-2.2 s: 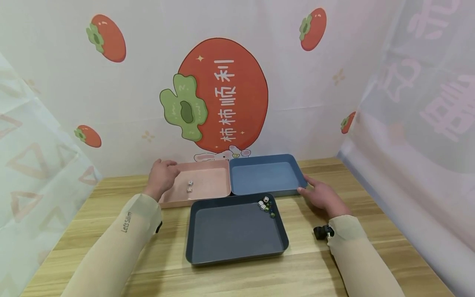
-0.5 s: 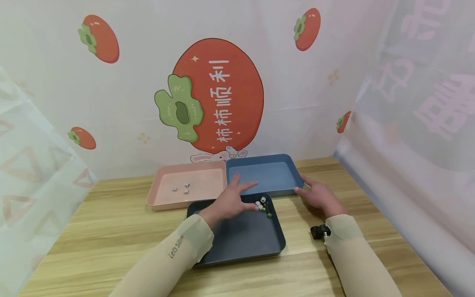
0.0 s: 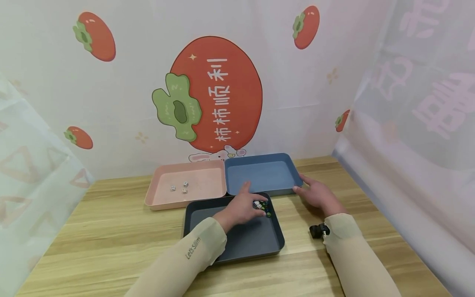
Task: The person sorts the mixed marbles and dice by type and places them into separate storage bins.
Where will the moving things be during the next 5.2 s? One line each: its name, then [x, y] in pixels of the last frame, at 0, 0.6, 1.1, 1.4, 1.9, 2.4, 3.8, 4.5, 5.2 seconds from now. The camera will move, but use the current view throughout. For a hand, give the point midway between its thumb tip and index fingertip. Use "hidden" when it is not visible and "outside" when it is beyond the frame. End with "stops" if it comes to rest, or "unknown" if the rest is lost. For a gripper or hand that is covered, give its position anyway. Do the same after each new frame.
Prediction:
green marble: [269, 215] [268, 219] [270, 224] [270, 225] [270, 220] [270, 215] [244, 168] [244, 185] [244, 185]
left hand: [267, 210] [264, 219] [267, 221] [268, 222] [272, 223] [271, 215] [244, 169] [243, 166] [262, 187]

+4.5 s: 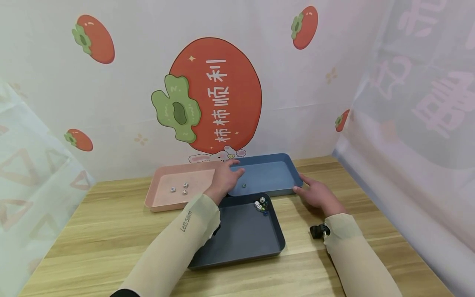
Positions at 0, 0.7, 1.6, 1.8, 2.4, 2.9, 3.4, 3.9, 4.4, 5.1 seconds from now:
blue marble: [265, 214] [265, 214] hidden hidden hidden [267, 204] [259, 188] [242, 170] [239, 169] [231, 190]
left hand: [242, 166] [262, 188] [266, 213] [266, 213] [267, 216] [268, 207] [259, 189] [243, 171] [239, 170] [237, 169]

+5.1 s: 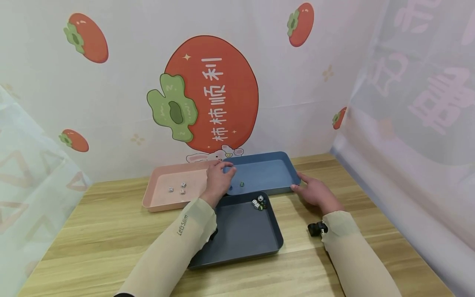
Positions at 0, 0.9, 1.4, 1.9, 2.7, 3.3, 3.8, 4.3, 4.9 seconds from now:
blue marble: hidden hidden hidden hidden hidden hidden [258, 175] [240, 165] hidden
left hand: [234, 168] [257, 183] [265, 201] [266, 203] [265, 205] [266, 206] [260, 178] [239, 164] [236, 164]

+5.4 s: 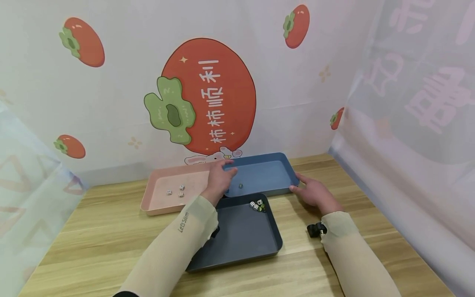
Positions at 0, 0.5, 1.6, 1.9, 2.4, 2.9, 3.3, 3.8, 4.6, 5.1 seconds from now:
green marble: hidden hidden hidden hidden [260, 210] [261, 210] [262, 210] [265, 204] [246, 172] [239, 168]
left hand: [235, 165] [247, 170] [266, 212] [265, 213] [264, 214] [263, 216] [265, 216] [266, 206] [246, 173] [239, 169]

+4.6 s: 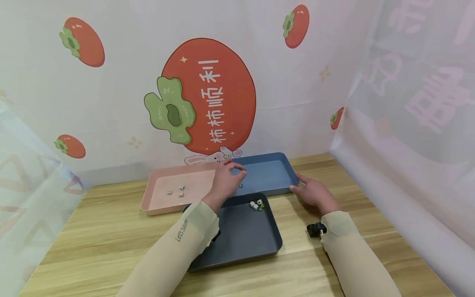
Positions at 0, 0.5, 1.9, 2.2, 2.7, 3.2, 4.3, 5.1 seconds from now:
green marble: [246, 172] [239, 168] [257, 163] stops
white die: [252, 204] [252, 204] [252, 204] [252, 204] [252, 204] [252, 203] [257, 200] [208, 171]
left hand: [246, 173] [239, 168] [248, 172] [258, 188] [257, 208] [255, 210] [258, 203] [208, 173]

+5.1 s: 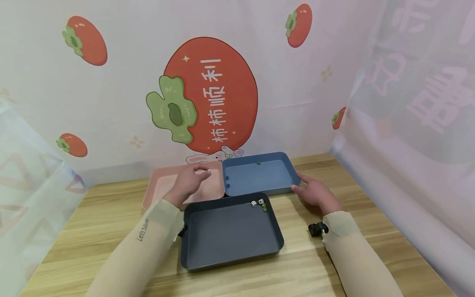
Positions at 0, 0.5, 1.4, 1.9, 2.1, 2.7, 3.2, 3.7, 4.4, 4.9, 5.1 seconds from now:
white die: [209, 171] [190, 175] [205, 194] stops
left hand: [209, 172] [188, 178] [187, 176] [201, 173] [208, 170] [242, 176] [258, 194] [253, 202] [257, 208] [253, 211] [253, 211]

